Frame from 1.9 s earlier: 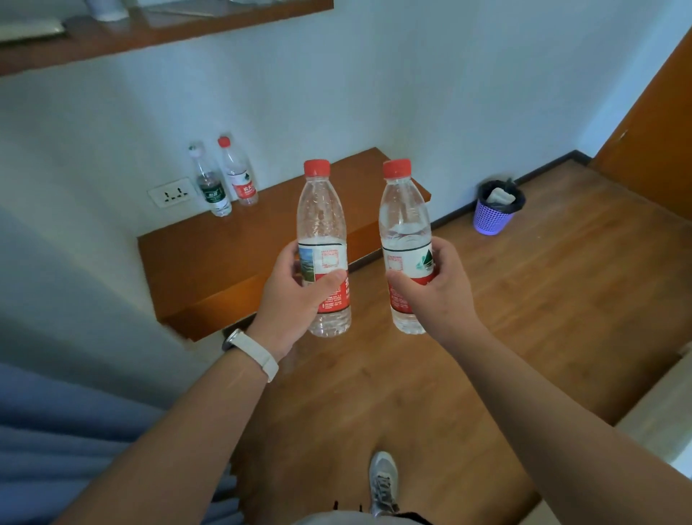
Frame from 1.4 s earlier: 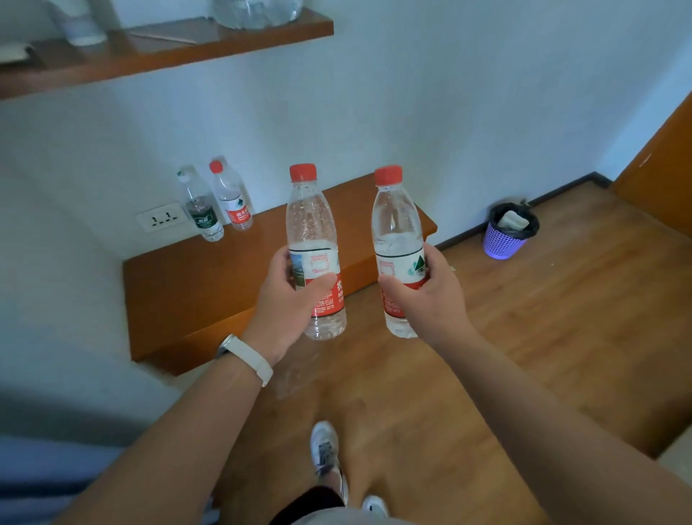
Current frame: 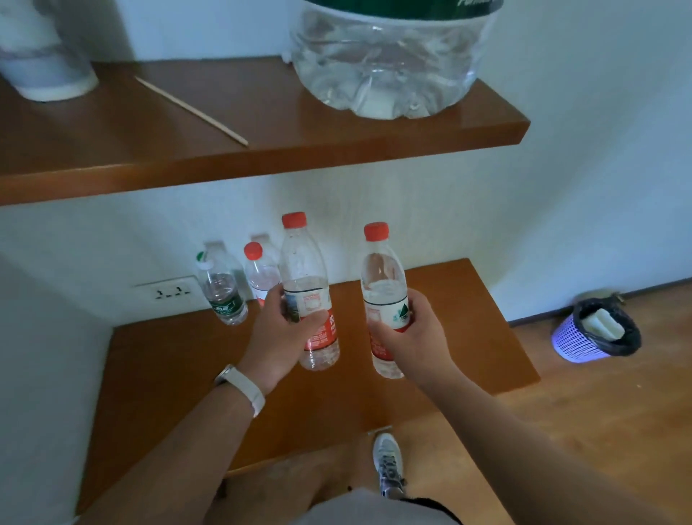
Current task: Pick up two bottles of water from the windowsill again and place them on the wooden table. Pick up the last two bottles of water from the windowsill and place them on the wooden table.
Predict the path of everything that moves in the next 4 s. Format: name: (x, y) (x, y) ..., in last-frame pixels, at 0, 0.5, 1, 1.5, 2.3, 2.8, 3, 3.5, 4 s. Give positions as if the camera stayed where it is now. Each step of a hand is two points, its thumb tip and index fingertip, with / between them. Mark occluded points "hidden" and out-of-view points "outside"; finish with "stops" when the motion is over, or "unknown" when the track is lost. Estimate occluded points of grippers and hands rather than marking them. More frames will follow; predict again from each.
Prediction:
red-capped water bottle: (307, 294) (336, 264) (321, 267) (315, 271) (313, 268) (319, 267) stops
red-capped water bottle: (386, 302) (402, 257) (381, 252) (366, 262) (349, 259) stops
left hand: (324, 311)/(303, 283) (354, 282)/(329, 259) (338, 284)/(315, 266) (331, 286)/(308, 271) (324, 281)/(305, 268) (327, 291)/(306, 270) (320, 298)/(303, 278) (310, 319)/(290, 301) (174, 460)/(137, 428)
right hand: (367, 320)/(389, 292) (386, 282)/(399, 258) (367, 275)/(378, 253) (353, 284)/(365, 259) (337, 278)/(347, 253) (356, 279)/(362, 259) (364, 283)/(361, 266) (346, 292)/(335, 279) (224, 412)/(197, 377)

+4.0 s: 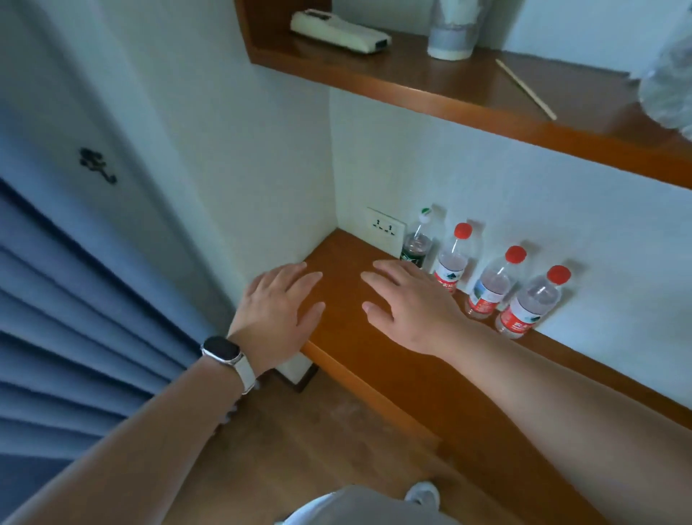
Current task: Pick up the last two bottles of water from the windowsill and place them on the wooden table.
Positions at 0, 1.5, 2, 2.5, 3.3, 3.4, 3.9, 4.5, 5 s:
left hand: (322, 301)/(318, 270) outside outside unknown
right hand: (363, 300)/(362, 271) outside outside unknown

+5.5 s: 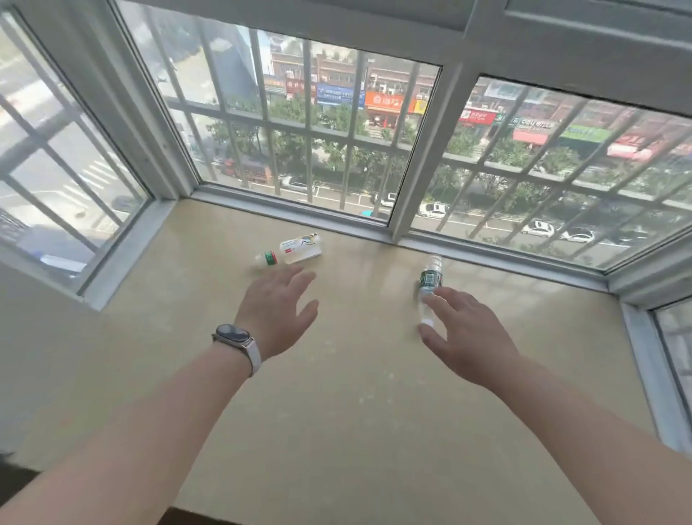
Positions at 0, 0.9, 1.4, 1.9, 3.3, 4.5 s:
square bottle with white label and green neck band: (293, 251) (293, 251) (293, 252) (295, 263) (360, 326) (443, 318)
white-capped water bottle with green label: (429, 288) (429, 288) (429, 290) (431, 302) (418, 350) (501, 355)
left hand: (313, 302)/(306, 282) (312, 262)/(305, 243) (309, 260)/(303, 241) (311, 273)/(312, 248) (384, 325)/(354, 318) (475, 340)/(454, 298)
right hand: (422, 325)/(424, 299) (430, 296)/(431, 283) (444, 303)/(423, 285) (427, 313)/(428, 294) (411, 350)/(430, 342) (501, 359)/(520, 345)

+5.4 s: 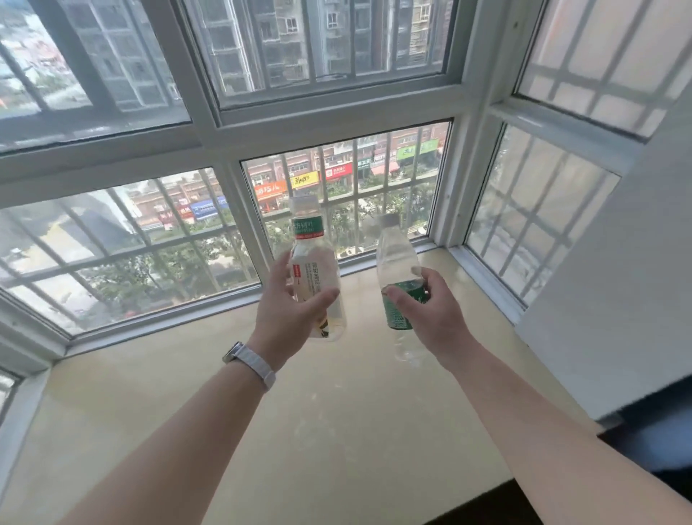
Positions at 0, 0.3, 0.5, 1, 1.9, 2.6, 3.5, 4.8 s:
square bottle with white label and green neck band: (316, 271) (319, 286) (339, 299) (501, 344) outside outside hidden hidden
white-capped water bottle with green label: (403, 290) (424, 323) (460, 355) (677, 488) outside outside hidden hidden
left hand: (334, 291)/(297, 248) (333, 310)/(303, 256) (352, 324)/(329, 265) (513, 380)/(498, 302) outside outside unknown
right hand: (391, 289)/(409, 268) (408, 312)/(437, 293) (444, 348)/(479, 327) (663, 461)/(689, 453) outside unknown

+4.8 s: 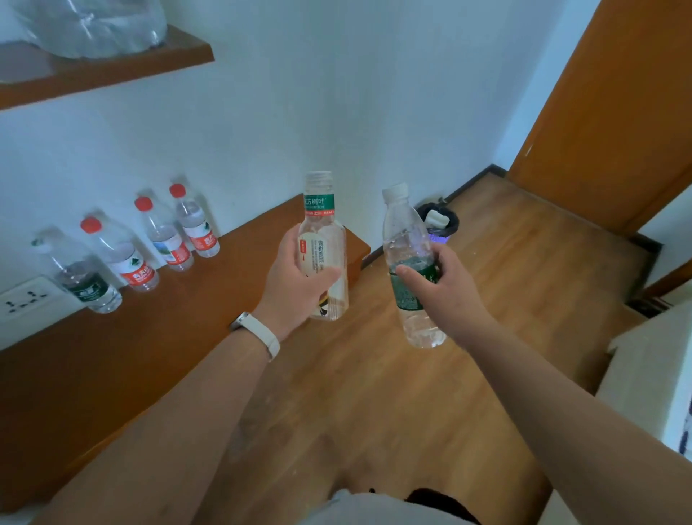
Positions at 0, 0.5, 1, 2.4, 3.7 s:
square bottle with white label and green neck band: (322, 249) (299, 203) (302, 158) (226, 189) (228, 203)
white-capped water bottle with green label: (413, 270) (378, 207) (359, 154) (263, 166) (261, 185)
left hand: (339, 267)/(311, 224) (314, 214)/(284, 186) (320, 167)/(285, 145) (243, 193)/(211, 187) (245, 203)/(213, 210)
right hand: (399, 265)/(415, 246) (369, 200)/(381, 189) (353, 151)/(354, 145) (260, 172)/(260, 158) (262, 193)/(262, 178)

